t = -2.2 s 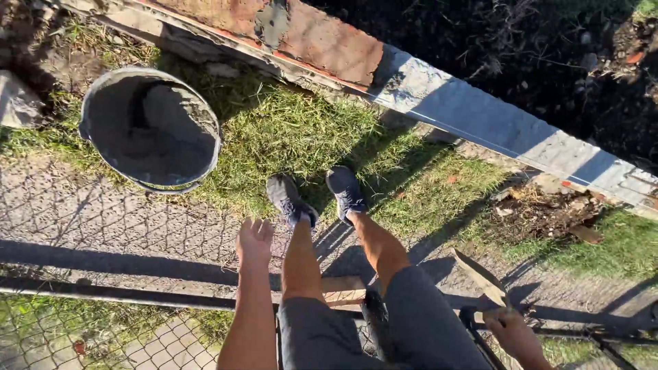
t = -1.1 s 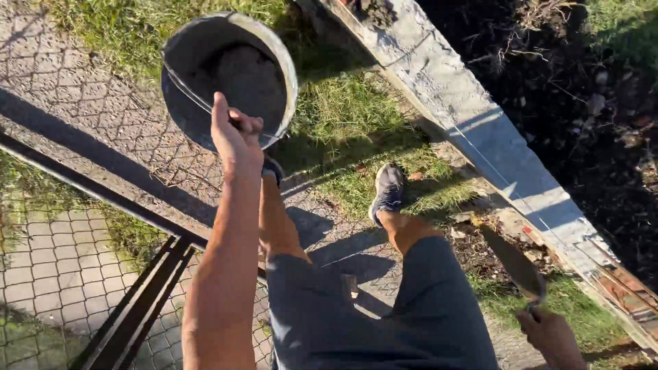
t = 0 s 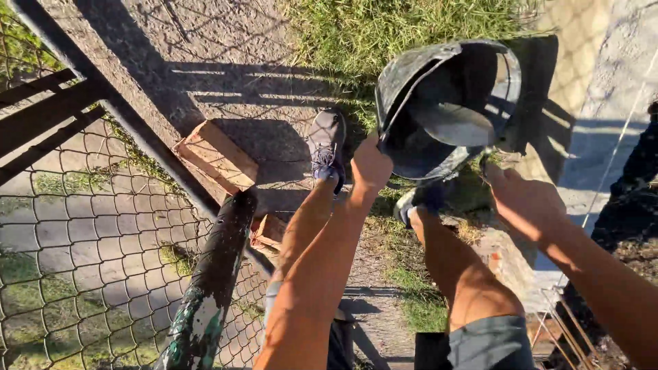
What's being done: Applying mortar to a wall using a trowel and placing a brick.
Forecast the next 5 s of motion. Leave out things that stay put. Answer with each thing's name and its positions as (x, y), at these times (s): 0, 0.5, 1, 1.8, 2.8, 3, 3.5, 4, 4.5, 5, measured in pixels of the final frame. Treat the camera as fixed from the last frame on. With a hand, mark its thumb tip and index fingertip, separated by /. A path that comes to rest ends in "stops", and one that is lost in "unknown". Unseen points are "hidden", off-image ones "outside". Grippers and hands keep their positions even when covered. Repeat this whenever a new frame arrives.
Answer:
black mortar bucket: (445, 109) (463, 112) (466, 110) (453, 116) (460, 107) (463, 109) (449, 109) (458, 111) (464, 111) (454, 114)
wooden-handled steel trowel: (465, 129) (494, 105) (434, 141) outside (447, 129) (436, 137) (519, 134) outside (500, 92) (479, 96)
left hand: (385, 156)/(381, 134) (399, 159)/(394, 139) (407, 161)/(394, 139) (393, 171)/(388, 135) (399, 157)/(388, 134) (403, 164)/(388, 140) (394, 166)/(393, 146) (397, 164)/(395, 141) (400, 179)/(397, 140) (389, 161)/(382, 130)
right hand: (496, 197)/(484, 166) (508, 171)/(514, 162) (450, 169)/(454, 180) outside (469, 146)/(477, 149) (457, 163)/(463, 169) (543, 192)/(520, 198) (633, 104)/(636, 121) (524, 155)/(522, 146) (500, 143)/(504, 142)

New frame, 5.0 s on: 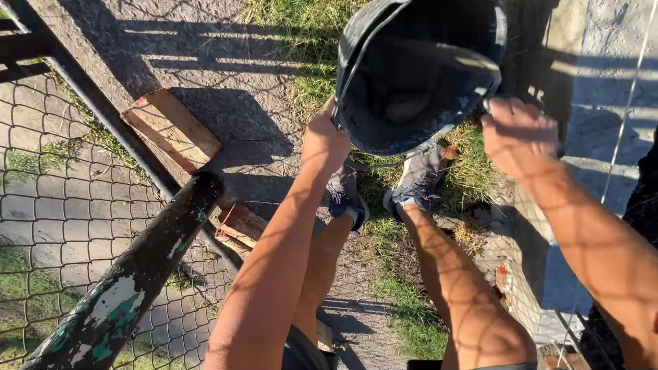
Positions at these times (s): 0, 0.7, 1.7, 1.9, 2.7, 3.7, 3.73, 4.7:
black mortar bucket: (419, 74) (433, 93) (430, 82) (433, 83) (436, 93) (412, 78) (411, 79) (417, 93)
wooden-handled steel trowel: (461, 66) (402, 133) outside (537, 108) (442, 101) outside outside (398, 135)
left hand: (345, 135)/(339, 99) (372, 162)/(359, 118) (362, 161)/(365, 129) (368, 159)/(353, 108) (365, 151)/(355, 110) (351, 159)/(344, 139) (352, 156)/(344, 137) (345, 154)/(341, 106)
right hand: (489, 123)/(495, 122) (423, 160)/(425, 180) (630, 165)/(631, 160) (552, 187)/(555, 173) (463, 143)/(472, 145) (647, 249)/(634, 232) (637, 237)/(633, 224) (410, 172)/(417, 171)

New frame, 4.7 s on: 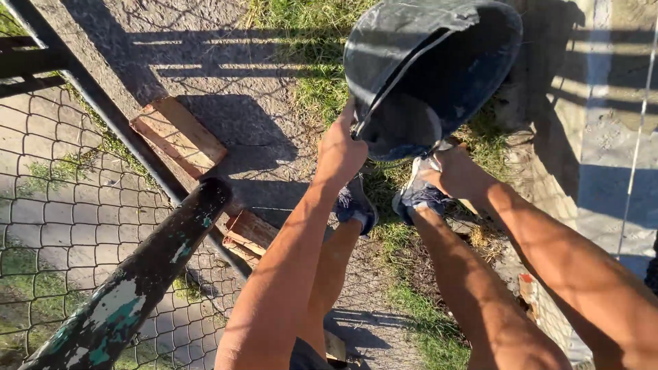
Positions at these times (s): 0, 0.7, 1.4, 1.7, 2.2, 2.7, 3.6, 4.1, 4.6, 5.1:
black mortar bucket: (432, 74) (406, 45) (414, 48) (432, 46) (374, 52) stops
wooden-handled steel trowel: (411, 128) (388, 115) outside outside (410, 59) stops
red clay brick: (182, 135) (182, 135) (182, 135) (182, 135) (182, 135) (184, 137) outside hidden hidden hidden
left hand: (358, 143)/(352, 94) (363, 154)/(342, 133) (362, 148)/(337, 128) (365, 147)/(360, 119) (276, 163)/(235, 152) (217, 142)/(202, 152) (455, 367)/(442, 236) unknown
right hand: (426, 165)/(434, 165) (416, 195)/(417, 199) (619, 224)/(609, 232) (569, 226)/(563, 221) (464, 119)/(468, 98) unknown

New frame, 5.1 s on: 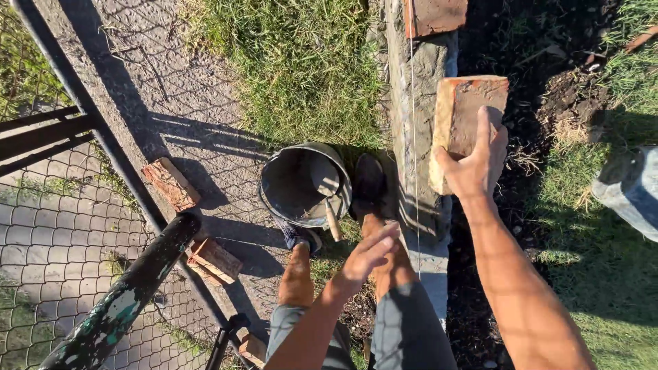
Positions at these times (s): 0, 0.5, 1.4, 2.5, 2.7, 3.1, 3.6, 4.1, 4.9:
red clay brick: (469, 134) (446, 95) (441, 93) stops
left hand: (388, 238)/(396, 223) (361, 265)/(363, 245) (371, 266)/(375, 252) (370, 272)/(373, 256) (367, 275)/(369, 257) (369, 272)/(372, 254) (371, 268)/(376, 252) (378, 280)/(384, 261) (374, 289)/(378, 268)
right hand: (442, 153)/(489, 106) (419, 112)/(457, 74) (425, 110)/(450, 73) (433, 129)/(447, 71) (457, 120)/(432, 58) (457, 111)/(424, 61) (458, 109)/(424, 61) (457, 110)/(422, 61) (458, 133)/(432, 79)

